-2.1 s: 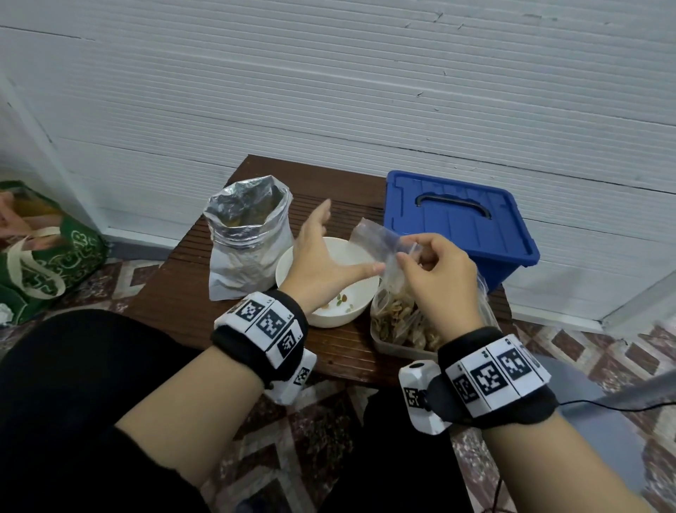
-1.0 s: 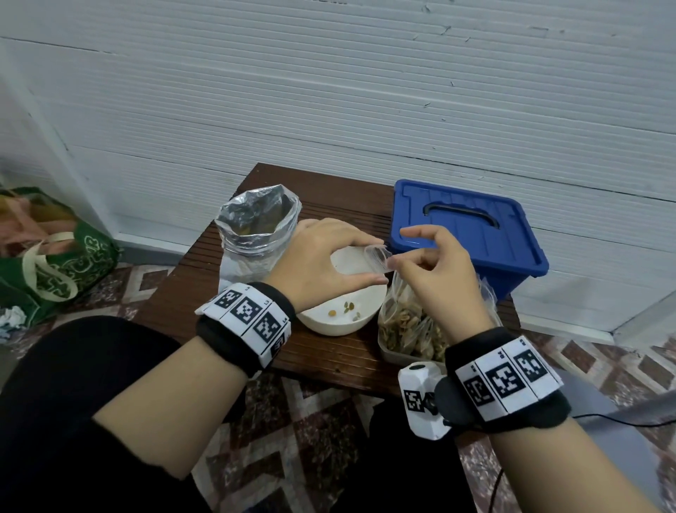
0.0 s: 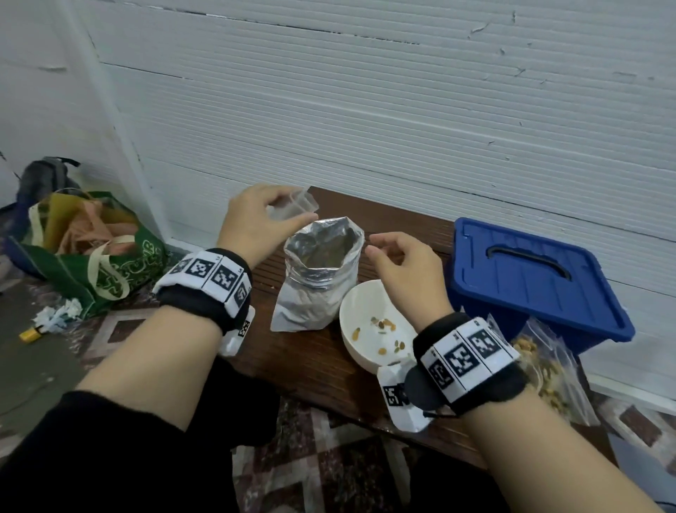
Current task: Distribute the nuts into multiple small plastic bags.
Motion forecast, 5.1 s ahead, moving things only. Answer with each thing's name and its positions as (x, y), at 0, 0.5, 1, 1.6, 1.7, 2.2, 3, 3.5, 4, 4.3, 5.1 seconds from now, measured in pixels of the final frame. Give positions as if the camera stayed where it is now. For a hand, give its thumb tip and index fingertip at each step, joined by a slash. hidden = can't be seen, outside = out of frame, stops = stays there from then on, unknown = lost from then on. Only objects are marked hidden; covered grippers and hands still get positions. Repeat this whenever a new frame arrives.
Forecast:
small clear zip bag: (294, 205) (306, 225) (313, 230) (315, 234) (316, 235) (306, 222) (308, 229) (299, 219) (304, 222) (303, 223) (294, 217)
metal spoon: hidden hidden hidden hidden hidden (357, 250) (366, 208) (367, 178) (350, 223) (354, 225) (363, 230)
left hand: (318, 220)/(302, 196) (324, 240)/(318, 218) (332, 247)/(326, 219) (332, 251)/(329, 223) (334, 250)/(329, 222) (329, 238)/(316, 205) (335, 251)/(322, 218) (326, 232)/(312, 213) (329, 238)/(321, 221) (328, 238)/(318, 227) (317, 231)/(307, 212)
right hand: (370, 245)/(367, 239) (339, 242)/(337, 243) (357, 243)/(359, 239) (342, 248)/(341, 262) (346, 243)/(344, 259) (413, 225)/(392, 233) (418, 181)/(406, 192) (425, 143)/(410, 143) (354, 213)/(346, 218) (328, 247)/(332, 262) (419, 214)/(397, 214)

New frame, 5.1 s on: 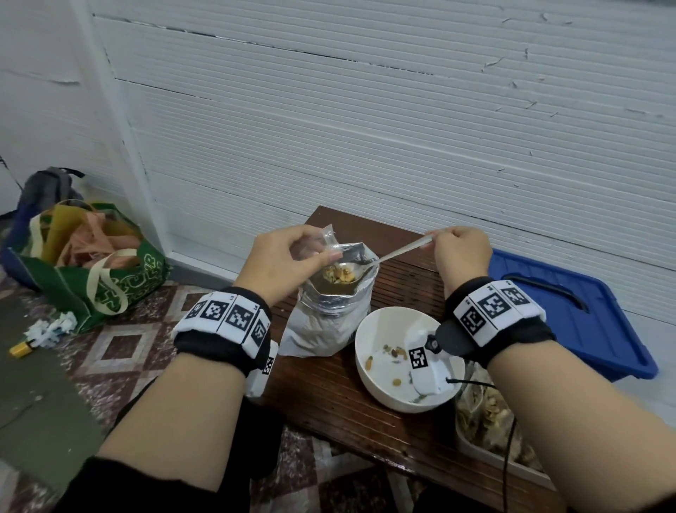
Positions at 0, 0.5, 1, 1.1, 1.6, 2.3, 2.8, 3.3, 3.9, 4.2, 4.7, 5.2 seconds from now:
small clear zip bag: (316, 244) (327, 253) (317, 242) (315, 240) (316, 241) (317, 245) (311, 242) (318, 250) (321, 242) (308, 235) (322, 237) (379, 271)
metal spoon: (382, 258) (388, 235) (384, 209) (393, 209) (357, 261) (357, 275) (378, 261) (389, 234) (364, 211) (392, 206) (440, 282) (437, 361)
left hand: (340, 259)/(328, 238) (352, 272)/(343, 247) (341, 253)/(327, 241) (339, 248)/(325, 241) (338, 247)/(326, 243) (339, 250)/(328, 249) (333, 249)/(322, 238) (343, 269)/(329, 244) (348, 252)/(334, 240) (335, 236)/(322, 235) (346, 236)/(336, 229) (403, 266)/(394, 250)
right hand: (440, 244)/(419, 243) (445, 212)/(425, 212) (443, 178)/(429, 176) (462, 176)/(446, 174) (358, 261)/(353, 267) (362, 263)/(358, 273) (429, 246)/(420, 251) (450, 217)/(432, 218) (407, 176)/(395, 175) (462, 178)/(451, 177) (513, 259)/(500, 259) (466, 344)/(471, 343)

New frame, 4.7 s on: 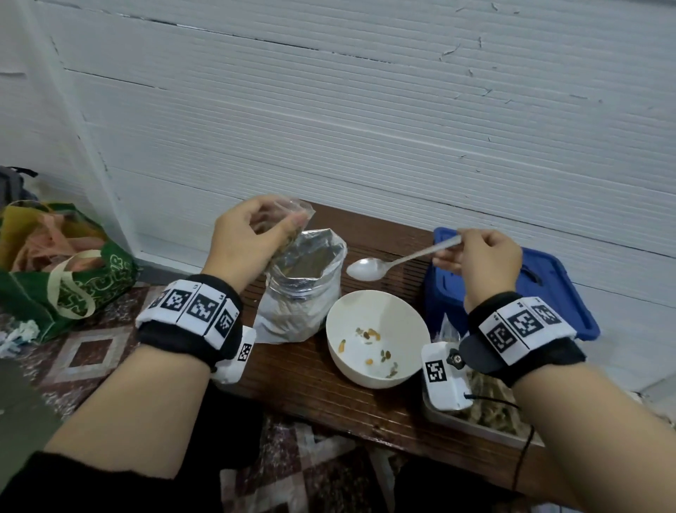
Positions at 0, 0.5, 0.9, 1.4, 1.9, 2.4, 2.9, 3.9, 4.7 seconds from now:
small clear zip bag: (284, 221) (340, 251) (374, 298) (418, 340) (508, 318) (518, 358) (521, 359) (513, 354) hidden
metal spoon: (401, 260) (398, 332) (387, 376) (381, 365) stops
left hand: (308, 219)/(298, 213) (363, 244)/(353, 230) (396, 297)/(391, 274) (437, 329)/(437, 312) (518, 303)/(510, 286) (535, 352)/(528, 337) (532, 357)/(523, 334) (524, 364)/(513, 324) (374, 256)/(376, 247)
right hand: (469, 236)/(457, 236) (428, 317)/(432, 316) (397, 375)/(408, 377) (447, 341)/(443, 353) (581, 354)/(566, 359) (589, 376)/(582, 379) (568, 377)/(569, 378) (569, 375)/(567, 373) (476, 307)/(471, 303)

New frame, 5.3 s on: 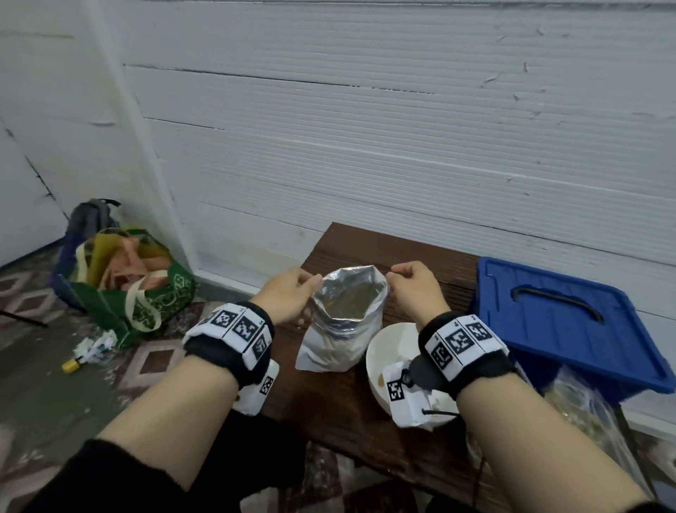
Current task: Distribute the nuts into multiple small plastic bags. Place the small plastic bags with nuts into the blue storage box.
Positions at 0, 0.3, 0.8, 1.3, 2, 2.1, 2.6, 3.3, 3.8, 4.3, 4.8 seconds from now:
silver foil pouch: (342, 319) (338, 317) (330, 314) (324, 317) (322, 316) (320, 315) (324, 306) stops
left hand: (321, 279)/(317, 286) (322, 280)/(325, 293) (313, 291)/(311, 270) (328, 281)/(319, 261) (306, 291)/(286, 279) (307, 292)/(285, 273) (300, 287)/(286, 275) (295, 285)/(282, 263) (277, 269)/(275, 256) (280, 262)/(274, 263) (276, 276)/(264, 277)
right hand: (386, 275)/(387, 272) (375, 274)/(374, 276) (362, 288)/(364, 266) (350, 283)/(351, 258) (356, 294)/(368, 271) (358, 295)/(371, 268) (354, 284)/(368, 262) (378, 287)/(376, 259) (379, 272)/(375, 255) (378, 267)/(364, 262) (375, 270)/(378, 273)

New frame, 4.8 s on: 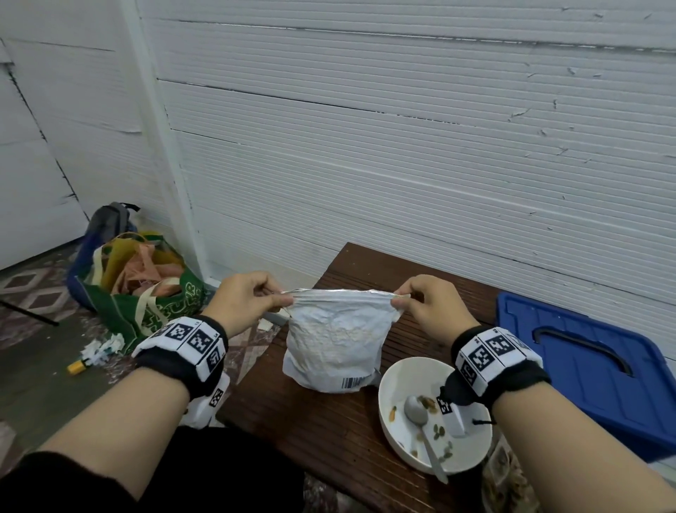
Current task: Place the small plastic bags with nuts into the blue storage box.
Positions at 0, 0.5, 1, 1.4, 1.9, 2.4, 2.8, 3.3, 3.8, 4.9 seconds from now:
silver foil pouch: (337, 340) (336, 338) (336, 339) (334, 341) (333, 343) (337, 344) (342, 346) (344, 350) (339, 342) (365, 298)
white bowl: (434, 415) (434, 415) (434, 415) (434, 415) (434, 415) (434, 415) (434, 415) (434, 415) (434, 415) (376, 403)
left hand: (292, 303)/(281, 304) (302, 301)/(296, 302) (321, 302)/(317, 300) (331, 303)/(329, 301) (331, 295)/(332, 300) (328, 295)/(330, 298) (334, 295)/(335, 299) (336, 301)/(344, 289) (384, 390)/(371, 393) (330, 376)/(337, 369)
right hand: (393, 304)/(396, 307) (382, 303)/(382, 305) (362, 299)/(365, 300) (338, 298)/(344, 299) (334, 295)/(340, 298) (375, 310)/(372, 309) (395, 317)/(390, 317) (404, 317)/(403, 299) (439, 364)/(439, 351) (415, 280)/(406, 275)

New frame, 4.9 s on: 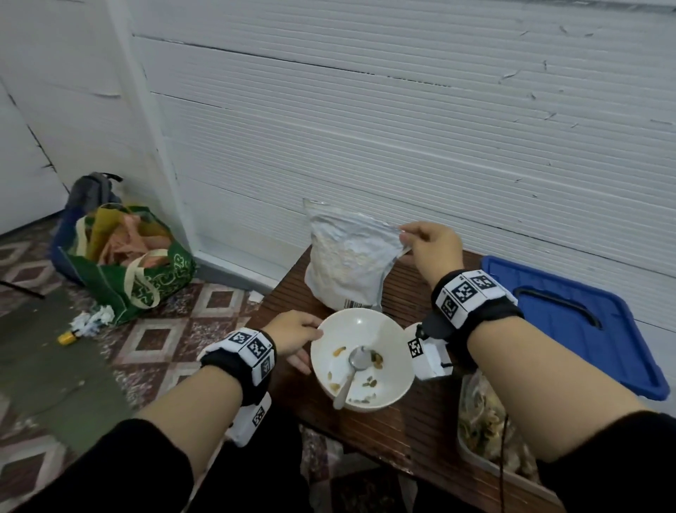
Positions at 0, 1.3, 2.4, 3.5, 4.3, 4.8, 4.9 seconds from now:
white bowl: (362, 359) (321, 322) (315, 319) stops
blue storage box: (560, 358) (560, 358) (560, 358) (523, 357) (500, 370) (494, 375) (494, 375)
blue lid with black handle: (568, 320) (568, 320) (568, 320) (558, 320) (543, 331) (547, 329) (549, 320)
left hand: (318, 334)/(325, 329) (296, 282)/(298, 279) (479, 349)/(471, 364) (482, 307)/(462, 309) (484, 321)/(464, 307) (477, 313)/(456, 283) (478, 307)/(456, 274)
right hand: (402, 240)/(393, 234) (392, 232)/(390, 226) (608, 359)/(608, 380) (654, 392)/(669, 398) (642, 388)/(637, 387) (649, 381)/(640, 360) (651, 374)/(647, 347)

